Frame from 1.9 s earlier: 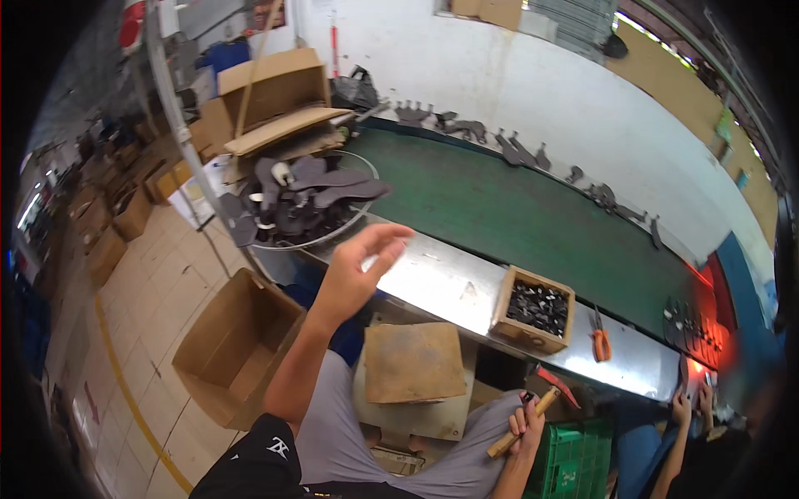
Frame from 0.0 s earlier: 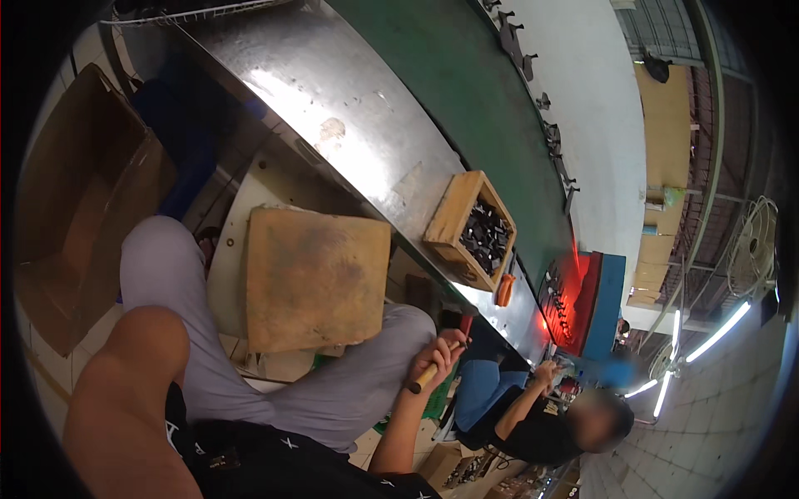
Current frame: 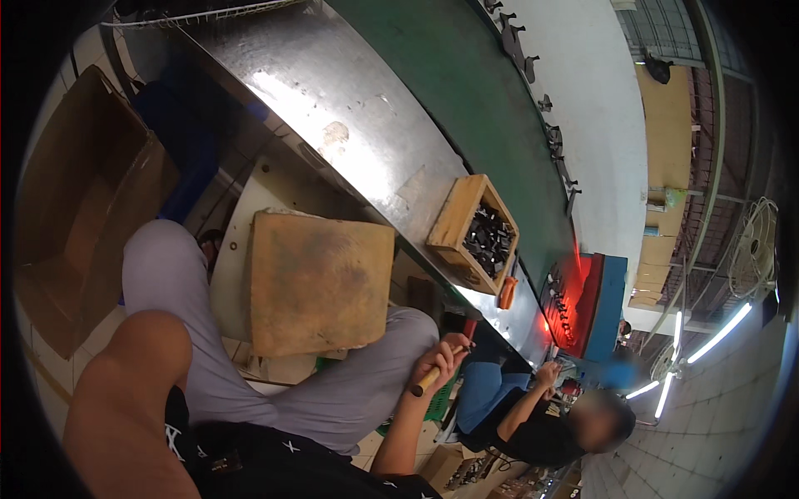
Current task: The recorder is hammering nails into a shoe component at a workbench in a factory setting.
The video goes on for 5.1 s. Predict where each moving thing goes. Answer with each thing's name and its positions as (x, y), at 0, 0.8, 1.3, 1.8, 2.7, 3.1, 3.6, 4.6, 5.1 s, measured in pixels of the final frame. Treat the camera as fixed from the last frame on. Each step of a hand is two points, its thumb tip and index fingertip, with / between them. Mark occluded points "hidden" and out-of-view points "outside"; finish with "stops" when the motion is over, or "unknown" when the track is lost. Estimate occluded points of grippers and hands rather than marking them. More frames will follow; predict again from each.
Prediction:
red-headed hammer with wooden handle: (449, 358) (467, 330) (467, 330) (467, 330) (465, 328) (456, 318) (438, 299) (465, 316) (407, 256)
dark shoe sole with black heel: hidden hidden hidden hidden (541, 301) (541, 301) (525, 305) (412, 317) (332, 309)
small black heel tip with nail: (461, 349) (476, 318) (475, 319) (475, 318) (455, 297) (446, 287) (447, 289) (450, 292) (350, 255)
right hand: (468, 352)/(472, 345) (484, 323)/(483, 315) (483, 324)/(487, 322) (482, 322)/(486, 321) (470, 316)/(474, 318) (447, 296)/(451, 297) (423, 264)/(423, 253) (454, 300)/(450, 288) (379, 263)/(387, 246)

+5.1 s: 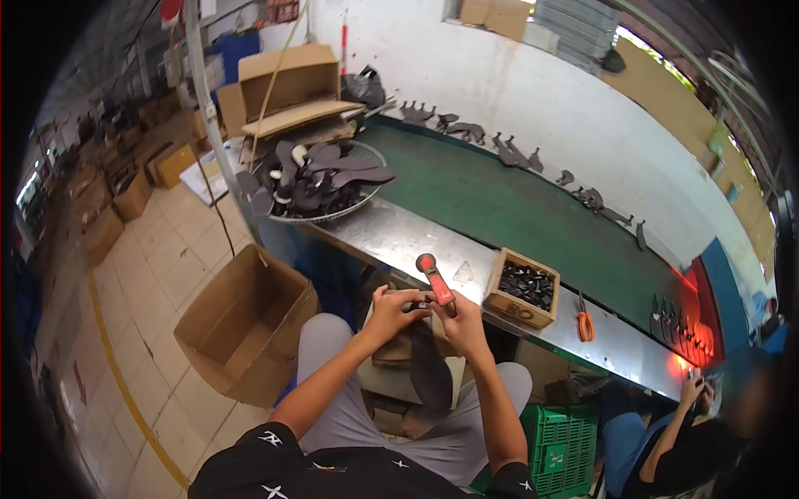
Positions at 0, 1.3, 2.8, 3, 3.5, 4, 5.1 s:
red-headed hammer with wooden handle: (442, 292) (460, 311) (442, 311) (413, 329) (421, 334) stops
dark shoe sole with black heel: (427, 357) (427, 358) (420, 411) (411, 413) (416, 419) (441, 383) (393, 420)
left hand: (427, 316)/(422, 299) (427, 318)/(426, 306) (426, 380)/(412, 380) (425, 396)/(402, 404) (436, 402)/(451, 424) (454, 383)/(460, 394) (396, 392)/(409, 412)
right hand: (436, 307)/(436, 295) (453, 330)/(457, 309) (449, 330)/(449, 302) (435, 346)/(423, 320) (452, 391)/(420, 395) (450, 376)/(434, 361) (406, 380)/(381, 372)

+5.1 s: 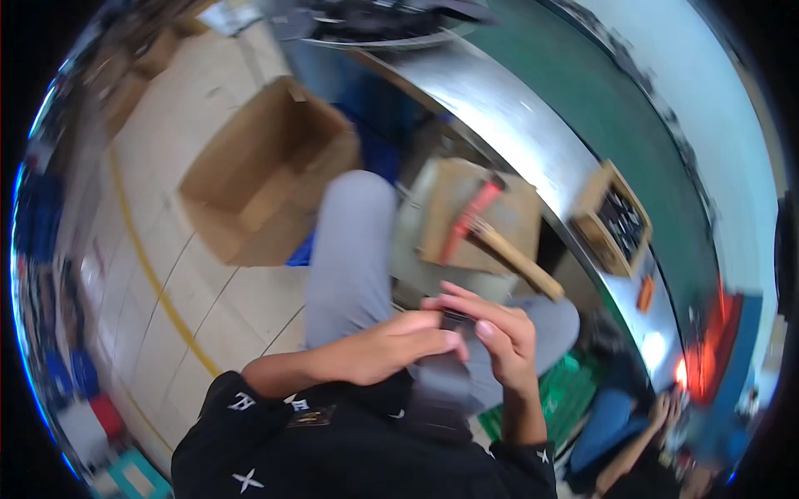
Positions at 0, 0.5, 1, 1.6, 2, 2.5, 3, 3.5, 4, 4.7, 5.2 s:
red-headed hammer with wooden handle: (492, 238) (492, 238) (492, 238) (492, 238) (492, 238) (579, 263) (710, 366) (651, 304) (499, 241) (504, 245) (620, 269)
dark shoe sole with black heel: (442, 380) (474, 423) (481, 430) (476, 400) (473, 403) (484, 307) (494, 269) (492, 279) (465, 420) (478, 373) (515, 257)
left hand: (457, 336)/(460, 359) (490, 401)/(487, 395) (485, 416)/(494, 402) (500, 361)/(496, 381) (501, 367)/(495, 388) (496, 261)/(508, 243) (495, 228)/(498, 187) (500, 238)/(507, 218) (477, 385)/(439, 386) (498, 318)/(484, 313) (498, 207)/(504, 191)
right hand: (478, 324)/(447, 299) (511, 383)/(491, 351) (496, 402)/(493, 370) (542, 337)/(493, 321) (523, 322)/(497, 295) (561, 297)/(565, 288) (652, 372)/(646, 338) (611, 327)/(605, 316) (510, 282)/(524, 251) (514, 287)/(536, 256) (590, 310)/(584, 287)

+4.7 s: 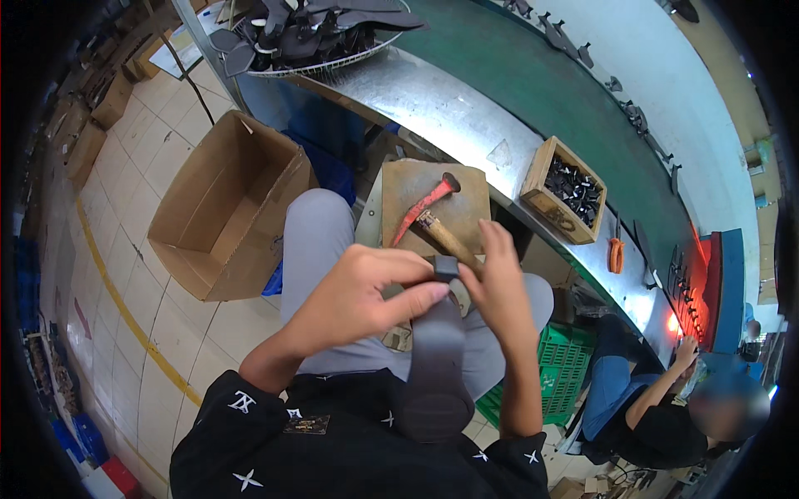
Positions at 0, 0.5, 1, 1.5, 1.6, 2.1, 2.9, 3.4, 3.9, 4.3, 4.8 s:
red-headed hammer with wooden handle: (439, 231) (558, 222) (623, 244) (545, 215) (471, 207) (432, 236) (432, 236) (432, 236) (432, 236) (428, 240) (562, 365)
dark shoe sole with black heel: (438, 356) (456, 239) (460, 249) (443, 292) (434, 350) (433, 383) hidden hidden hidden hidden hidden
dark shoe sole with heel: (645, 258) (645, 258) (645, 258) (645, 258) (645, 258) (645, 258) (645, 258) (635, 255) (534, 163) (427, 215) (474, 213)
left hand: (441, 298)/(429, 297) (426, 196)/(429, 180) (439, 216)/(434, 178) (444, 243)/(445, 232) (447, 296)/(446, 282) (447, 336)/(435, 338) outside (337, 37)/(336, 35) (560, 180)/(609, 141) (461, 197)/(447, 116) (498, 160)/(502, 138)
right hand: (460, 268)/(474, 233) (540, 269)/(529, 250) (532, 303)/(537, 269) (537, 252)/(550, 226) (491, 251)/(500, 217) (498, 278)/(498, 264) (579, 308)/(568, 300) (647, 279)/(654, 277) (598, 242)/(671, 174) (443, 289)/(466, 251) (538, 348)/(536, 356)

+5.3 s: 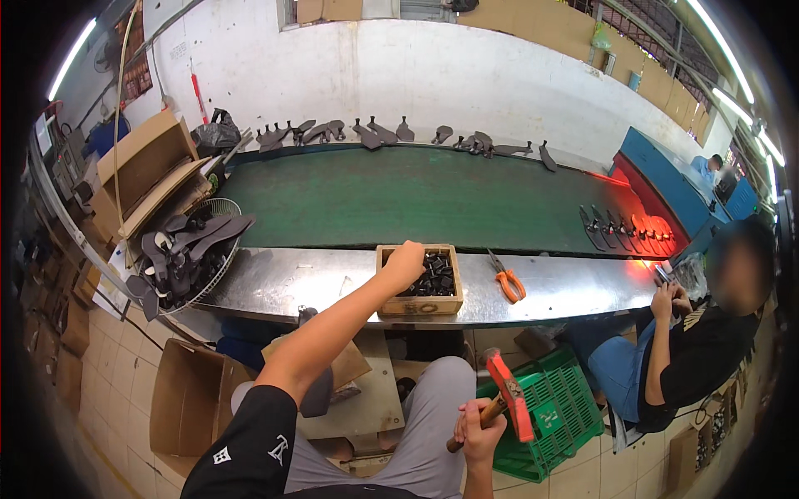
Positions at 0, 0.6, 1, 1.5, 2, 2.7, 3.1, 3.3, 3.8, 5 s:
red-headed hammer with wooden handle: (497, 405) (488, 354) (403, 344) (331, 315) (309, 339) (335, 348) (332, 349) (333, 352) (320, 355) (323, 375)
dark shoe sole with heel: (316, 377) (316, 377) (316, 377) (331, 393) (332, 402) (333, 399) (333, 399) (334, 398) (340, 469) outside
small black heel tip with nail: hidden (406, 344) (344, 345) (319, 335) (321, 338) (324, 343) hidden hidden hidden hidden
left hand: (418, 264)/(415, 263) (388, 356)/(355, 299) (332, 351)/(285, 310) (325, 346)/(319, 331) (326, 351)/(321, 335) (326, 357)/(323, 342) (331, 367)/(289, 314) (331, 365)/(298, 312) (328, 440)/(328, 428) outside
right hand: (470, 402)/(466, 410) (438, 360)/(444, 327) (356, 357)/(357, 347) (327, 334)/(326, 326) (323, 344)/(317, 333) (340, 373)/(343, 357) (336, 375)/(337, 356) (340, 372)/(339, 354) (337, 368)/(331, 343) outside/(353, 497)

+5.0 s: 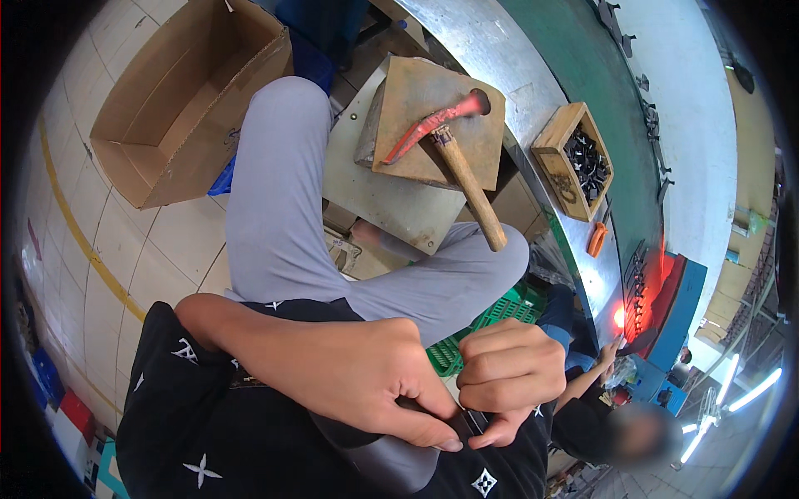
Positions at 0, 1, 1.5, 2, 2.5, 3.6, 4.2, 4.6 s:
dark shoe sole with heel: (402, 454) (411, 417) (414, 436) (389, 460) (391, 457) (396, 361) (390, 371) (388, 351)
left hand: (431, 449)/(433, 436) (464, 381)/(431, 372) (474, 419)/(450, 406) (433, 457)/(437, 447) (433, 445)/(430, 430) (418, 318)/(405, 322) (410, 329)/(397, 332) (425, 307)/(419, 326)
right hand: (465, 444)/(461, 395) (604, 227)/(614, 233) (476, 418)/(483, 371) (459, 459)/(469, 419) (463, 448)/(465, 406) (432, 305)/(425, 281) (421, 316)/(412, 289) (595, 235)/(591, 234)

